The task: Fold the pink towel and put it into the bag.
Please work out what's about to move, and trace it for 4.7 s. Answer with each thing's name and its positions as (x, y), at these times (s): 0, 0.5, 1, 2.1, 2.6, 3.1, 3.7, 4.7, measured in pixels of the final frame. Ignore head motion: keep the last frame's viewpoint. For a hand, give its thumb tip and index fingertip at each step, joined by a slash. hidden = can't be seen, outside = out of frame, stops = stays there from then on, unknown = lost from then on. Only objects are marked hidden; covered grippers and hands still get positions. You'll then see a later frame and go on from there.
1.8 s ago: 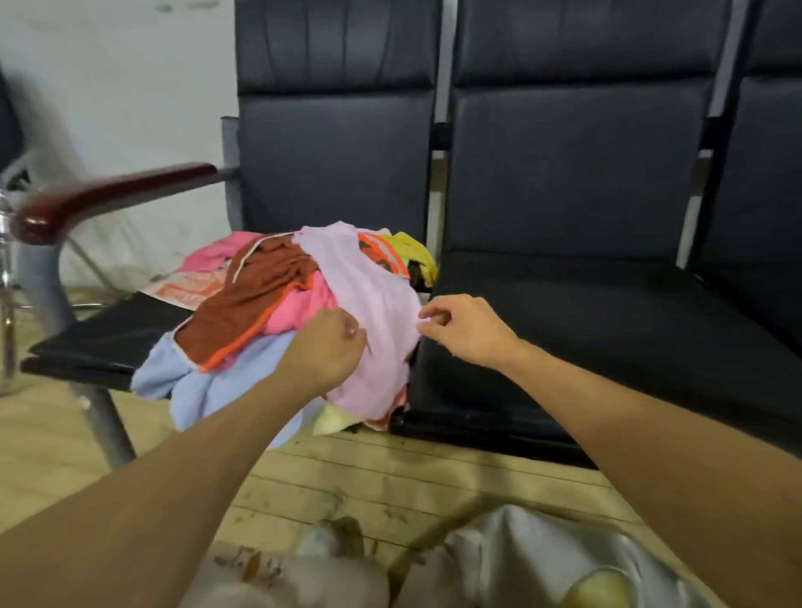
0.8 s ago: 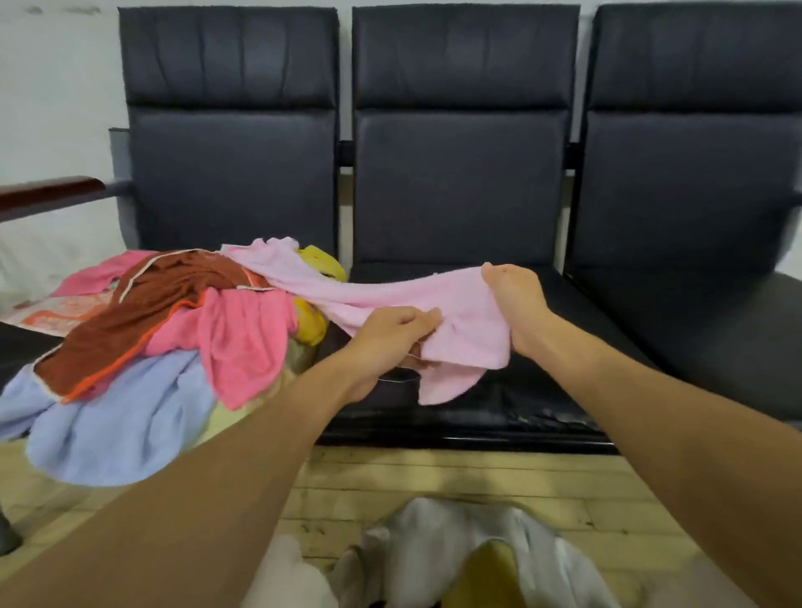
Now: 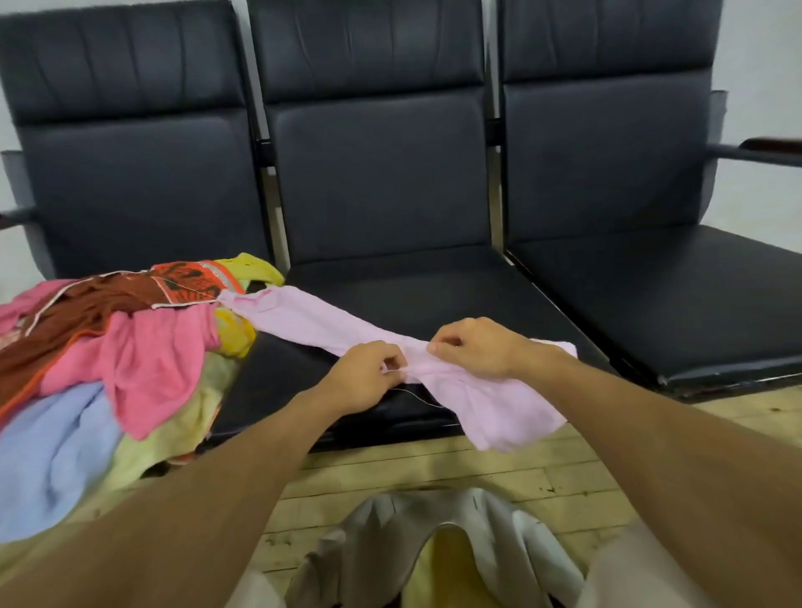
light pink towel: (407, 357) (397, 382) (435, 384) (397, 418) (401, 404) (407, 424) (399, 434) (409, 399)
left hand: (408, 373)/(403, 372) (348, 371)/(368, 360) (397, 361)/(397, 362) (353, 384)/(345, 392) (332, 348)/(333, 366) (306, 342)/(305, 344) (312, 383)/(284, 383) (250, 278)/(259, 274)
right hand: (430, 345)/(431, 357) (434, 351)/(434, 360) (443, 339)/(443, 340) (367, 366)/(391, 382) (422, 317)/(417, 328) (474, 334)/(495, 319) (531, 358)/(530, 362) (549, 284)/(548, 279)

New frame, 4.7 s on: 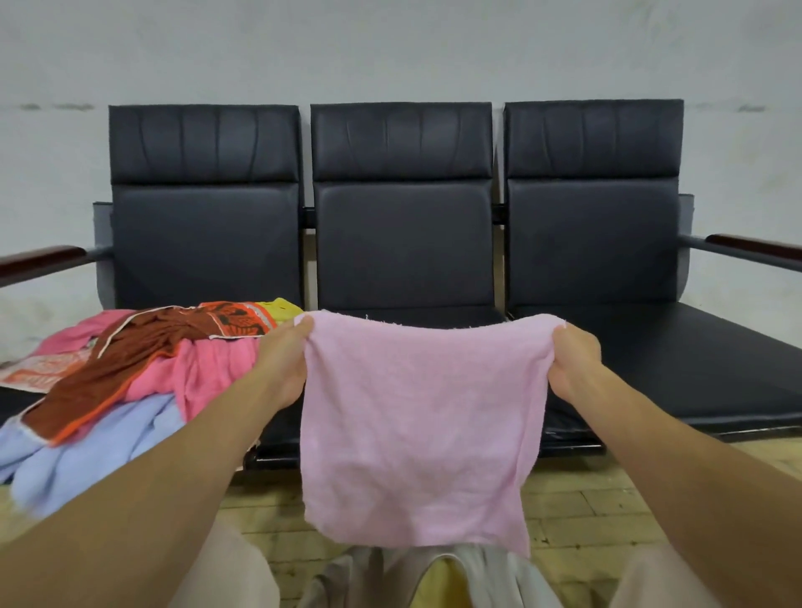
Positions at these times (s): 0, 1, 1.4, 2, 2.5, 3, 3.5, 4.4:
light pink towel: (424, 426) (419, 444) (421, 399) (420, 344) (427, 351) (420, 326) (424, 307) (412, 346)
left hand: (311, 319)/(317, 317) (314, 342)/(316, 325) (289, 287)/(289, 287) (252, 198)/(245, 206) (262, 216)/(267, 220) (313, 240)/(314, 244) (299, 238)/(302, 214) (284, 229)/(279, 221)
right hand: (538, 340)/(538, 337) (522, 341)/(529, 316) (551, 286)/(542, 272) (597, 198)/(589, 197) (583, 208)/(580, 206) (533, 231)/(524, 234) (561, 209)/(554, 212) (550, 207)/(548, 204)

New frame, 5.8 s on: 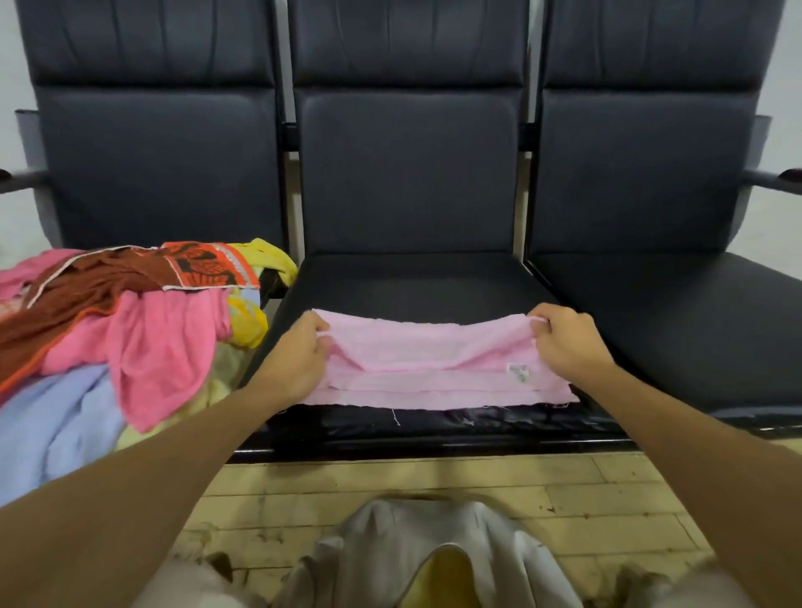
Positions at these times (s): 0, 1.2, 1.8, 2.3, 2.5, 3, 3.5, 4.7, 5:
light pink towel: (432, 364) (412, 371) (423, 389) (470, 406) (451, 390) (449, 398) (525, 571) outside outside
left hand: (323, 336)/(328, 332) (311, 358)/(311, 358) (421, 288)/(405, 289) (457, 352)/(461, 362) (405, 371)/(378, 366) (412, 393)/(346, 352) (457, 576)/(455, 452) (424, 570)/(414, 522) (422, 535)/(419, 527)
right hand: (544, 320)/(529, 324) (525, 371)/(532, 375) (497, 370)/(492, 379) (513, 341)/(504, 371) (492, 353)/(496, 369) (459, 348)/(447, 336) (497, 510)/(465, 492) outside outside

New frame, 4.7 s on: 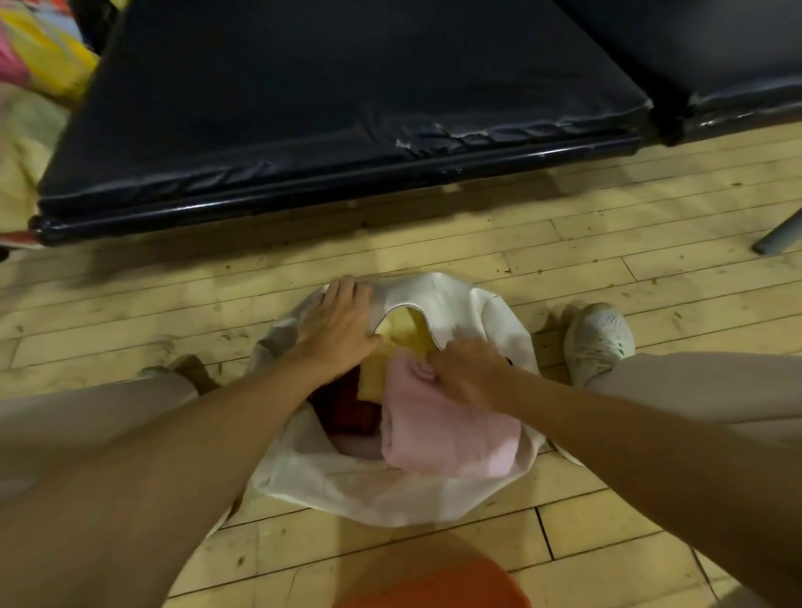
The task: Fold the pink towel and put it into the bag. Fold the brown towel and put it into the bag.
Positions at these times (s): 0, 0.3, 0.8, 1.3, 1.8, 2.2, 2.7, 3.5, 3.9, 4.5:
light pink towel: (439, 424) (426, 413) (421, 410) (419, 420) (420, 422) (424, 420) (424, 420) hidden hidden hidden
left hand: (380, 329)/(367, 292) (373, 299)/(371, 293) (389, 397)/(380, 410) (372, 492)/(384, 487) (392, 480)/(395, 473) (371, 318)/(384, 318) (100, 56)/(127, 55) outside outside outside
right hand: (439, 373)/(438, 370) (430, 400)/(411, 378) (433, 404)/(437, 414) (419, 433)/(403, 447) (444, 395)/(425, 406) (435, 322)/(418, 335) (278, 89)/(247, 89) outside outside outside

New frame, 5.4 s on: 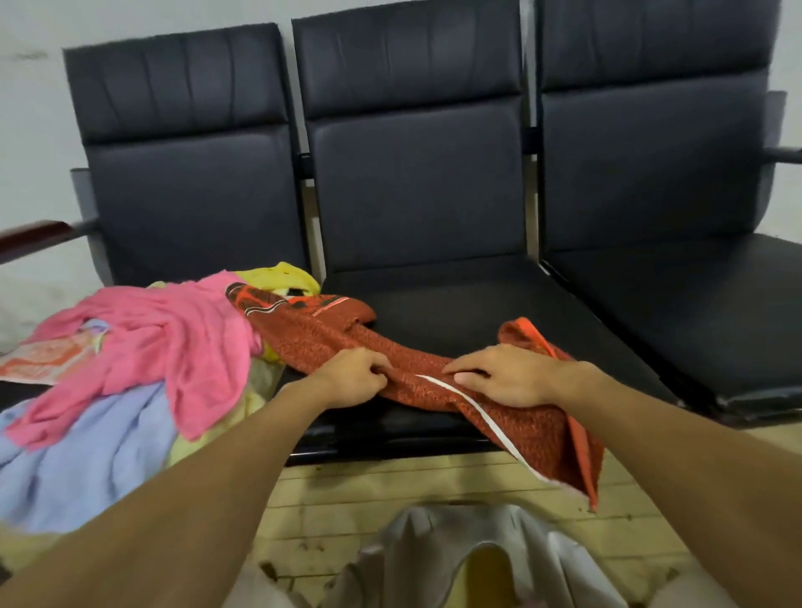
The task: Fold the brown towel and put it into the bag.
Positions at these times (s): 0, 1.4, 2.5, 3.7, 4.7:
brown towel with orange trim: (420, 376) (438, 441) (445, 425) (417, 327) (432, 340)
left hand: (382, 377)/(398, 374) (330, 395)/(334, 391) (342, 315)/(354, 304) (216, 129)/(214, 95) (218, 148)/(213, 121)
right hand: (453, 374)/(441, 368) (494, 384)/(504, 374) (547, 303)/(542, 300) (649, 58)/(636, 29) (697, 103)/(667, 81)

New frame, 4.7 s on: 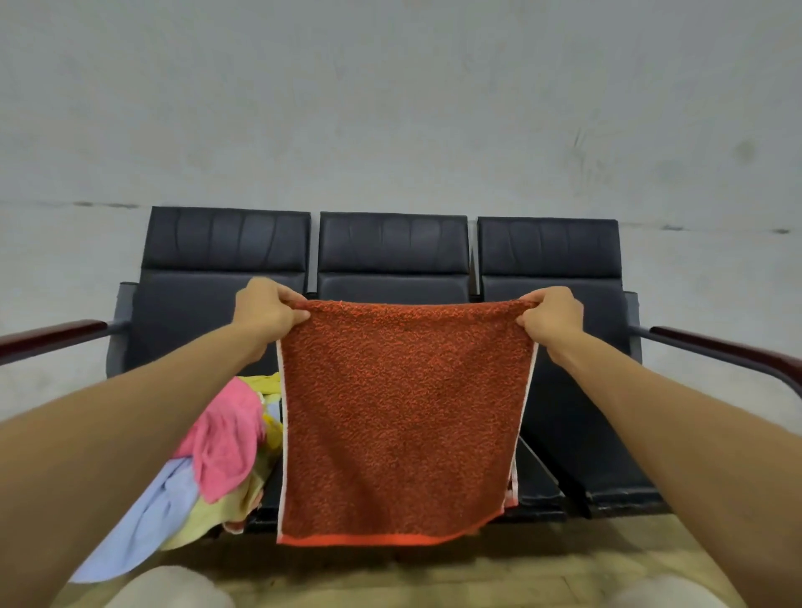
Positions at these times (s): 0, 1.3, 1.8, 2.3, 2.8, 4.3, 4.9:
brown towel with orange trim: (403, 420) (415, 486) (415, 497) (410, 472) (415, 474) (423, 476) (450, 477)
left hand: (307, 315)/(304, 301) (350, 421)/(346, 417) (338, 477)/(338, 473) (337, 438)/(335, 440) (338, 458)/(337, 465) (414, 412)/(411, 415) (451, 429)/(456, 436)
right hand: (527, 319)/(516, 307) (487, 404)/(472, 406) (480, 470)/(473, 466) (474, 432)/(469, 434) (494, 444)/(496, 453) (476, 459)/(473, 464) (468, 426)/(464, 458)

